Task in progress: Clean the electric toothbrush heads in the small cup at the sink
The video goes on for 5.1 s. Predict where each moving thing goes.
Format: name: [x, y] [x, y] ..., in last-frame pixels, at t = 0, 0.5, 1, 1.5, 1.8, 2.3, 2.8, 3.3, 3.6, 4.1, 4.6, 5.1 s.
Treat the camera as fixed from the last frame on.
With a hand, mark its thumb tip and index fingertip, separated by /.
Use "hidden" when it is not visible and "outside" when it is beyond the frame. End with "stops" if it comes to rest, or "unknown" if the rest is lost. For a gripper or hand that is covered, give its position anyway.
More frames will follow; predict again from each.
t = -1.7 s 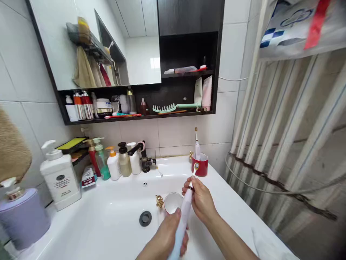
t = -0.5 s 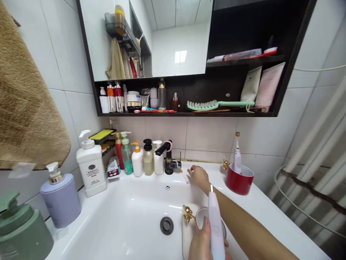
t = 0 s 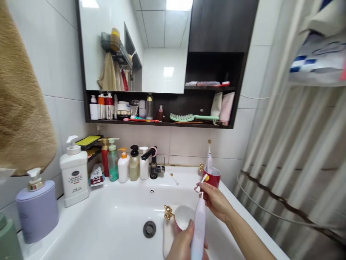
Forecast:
pink and blue electric toothbrush handle: [199, 231] [205, 245] [205, 246] [206, 247] [206, 248] [207, 247] [206, 244] [207, 247] [195, 226] [190, 208] [194, 162] [192, 161]
red cup with gold handle: [183, 220] [183, 220] [183, 220] [183, 220] [183, 220] [183, 220] [183, 220] [183, 220] [183, 220] [191, 234] [194, 178] [194, 177]
white brush head with yellow bristles: [203, 182] [217, 190] [215, 188] [213, 187] [212, 186] [211, 187] [211, 186] [211, 186] [202, 173] [186, 174] [194, 142] [190, 143]
left hand: [189, 215]/[207, 245] [194, 223]/[211, 255] [193, 226]/[211, 256] [195, 226]/[214, 255] [197, 228]/[212, 257] [195, 228]/[211, 254] [195, 228]/[209, 252] [195, 226]/[209, 249] [187, 216]/[192, 221] [189, 238]/[192, 230] [195, 179]/[197, 175] [194, 177]/[195, 169]
right hand: [198, 185]/[196, 188] [212, 190]/[211, 197] [211, 191]/[210, 199] [209, 192]/[207, 202] [208, 193]/[207, 202] [206, 194]/[204, 205] [206, 195]/[203, 207] [206, 196]/[203, 207] [196, 202]/[192, 200] [186, 196]/[185, 199] [192, 159]/[192, 158] [192, 159]/[195, 154]

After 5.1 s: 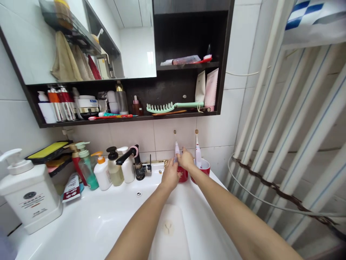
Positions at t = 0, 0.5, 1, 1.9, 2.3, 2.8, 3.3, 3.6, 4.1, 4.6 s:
Hello Kitty electric toothbrush handle: [198, 158] [198, 158] [198, 158] [208, 189] [165, 219] [146, 248] outside outside outside outside
red cup with gold handle: [203, 170] [203, 170] [203, 170] [204, 208] [168, 243] [170, 226] [167, 218] stops
white brush head with orange bristles: [197, 136] [197, 136] [197, 136] [209, 152] [164, 173] [134, 171] [176, 193] [185, 191] [188, 193] [190, 192]
left hand: [180, 175]/[181, 165] [192, 165]/[160, 126] [154, 159]/[178, 202] [169, 220]/[172, 226] [170, 212]/[168, 210] [142, 213]/[149, 209] [177, 245]/[183, 249] [171, 239]/[183, 255] [169, 237]/outside [170, 236]/outside
right hand: [178, 154]/[181, 148] [192, 166]/[210, 126] [197, 172]/[193, 204] [204, 210]/[205, 209] [171, 252]/[166, 243] [173, 242]/[170, 235] [177, 204]/[172, 211] [184, 203]/[180, 208] [187, 202]/[183, 209] [187, 202]/[183, 208]

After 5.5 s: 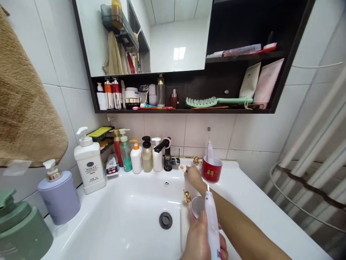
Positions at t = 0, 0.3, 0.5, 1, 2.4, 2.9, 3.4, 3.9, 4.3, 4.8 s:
Hello Kitty electric toothbrush handle: [212, 229] [214, 228] [217, 233] outside outside outside outside outside outside outside
white brush head with dark bristles: [188, 169] [191, 171] [198, 173] [236, 195] [228, 190] [226, 187] stops
left hand: [197, 203]/[218, 223] [197, 204]/[219, 225] [203, 208]/[223, 231] [226, 237]/outside [226, 238]/[241, 259] [226, 237]/[239, 258] [225, 235]/[237, 258] [223, 235]/outside [223, 233]/[238, 259] [226, 235]/[235, 259]
right hand: [185, 170]/[186, 168] [192, 172]/[192, 174] [201, 179]/[202, 184] [242, 193]/[243, 202] [238, 201]/[229, 211] [237, 204]/[230, 214] [233, 204]/[228, 216] [232, 203]/[229, 216] [235, 203]/[227, 214] [232, 204]/[226, 214]

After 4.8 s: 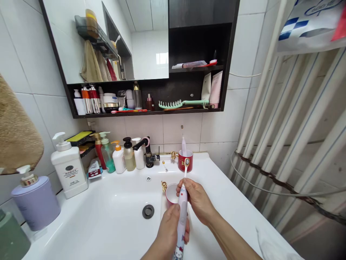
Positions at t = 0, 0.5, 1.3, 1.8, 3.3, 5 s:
pink and blue electric toothbrush handle: [184, 149] [184, 149] [184, 149] [184, 149] [193, 149] hidden
Hello Kitty electric toothbrush handle: [181, 221] [180, 223] [183, 218] [177, 184] [207, 148] [212, 153]
red cup with gold handle: [185, 161] [185, 161] [185, 161] [185, 161] [190, 167] [179, 221]
red cup with gold handle: [173, 196] [173, 196] [173, 196] [177, 205] [207, 164] [213, 171]
white brush head with dark bristles: [186, 170] [186, 168] [188, 165] [180, 155] [208, 132] [212, 132]
white brush head with yellow bristles: [182, 131] [182, 131] [182, 131] [182, 131] [194, 132] [197, 209]
left hand: [177, 201]/[186, 217] [176, 199]/[189, 216] [176, 201]/[187, 217] [176, 215]/[178, 202] [188, 168]/[190, 164] unknown
right hand: [184, 179]/[180, 187] [185, 179]/[180, 187] [184, 179]/[179, 185] [177, 172]/[175, 172] [201, 148]/[202, 144] [195, 212]/[187, 217]

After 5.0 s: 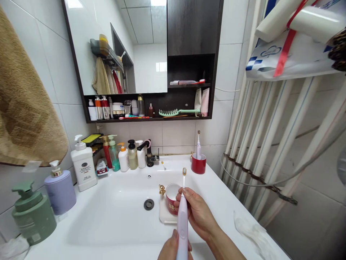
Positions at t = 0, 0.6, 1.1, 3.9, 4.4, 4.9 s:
white brush head with yellow bristles: [184, 178] [188, 178] [189, 176] [161, 167] stops
white brush head with orange bristles: [163, 165] [163, 165] [163, 165] [193, 179] [187, 178] [184, 175]
right hand: [185, 188]/[180, 193] [188, 186]/[183, 191] [188, 184]/[185, 189] [190, 185]/[193, 195] [184, 186]/[187, 198] [182, 186]/[179, 197]

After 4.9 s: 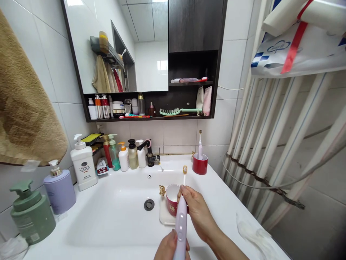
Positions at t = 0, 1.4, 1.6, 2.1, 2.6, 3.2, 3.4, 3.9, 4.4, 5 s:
pink and blue electric toothbrush handle: [181, 230] [184, 148] stops
Hello Kitty electric toothbrush handle: [200, 152] [200, 152] [200, 152] [200, 152] [200, 152] [201, 152] [203, 154] [180, 182] [167, 188] [176, 229]
red cup with gold handle: [173, 200] [185, 161] stops
red cup with gold handle: [200, 165] [200, 165] [200, 165] [200, 165] [200, 165] [199, 164] [203, 168] [182, 199] [175, 201] [170, 197]
white brush head with dark bristles: [201, 136] [201, 136] [201, 136] [201, 136] [201, 136] [200, 135] [201, 137] [177, 160] [147, 151] [178, 176]
white brush head with orange bristles: [184, 176] [184, 134] [183, 134] [180, 134] stops
left hand: [174, 221]/[187, 241] [185, 161]/[186, 159] [184, 162]/[185, 156] [184, 147]/[171, 131] [168, 141]/[180, 158] [168, 191]/[176, 209] [169, 190]/[175, 205] [180, 173]/[179, 172] [160, 168]/[161, 166] [168, 211]/[184, 228]
right hand: [182, 187]/[179, 200] [183, 148]/[183, 147] [185, 147]/[185, 144] [188, 149]/[196, 131] [199, 144]/[190, 159] [200, 162]/[201, 160] [203, 166]/[203, 166] [185, 199]/[184, 198] [179, 204]/[176, 203] [176, 185]/[173, 192]

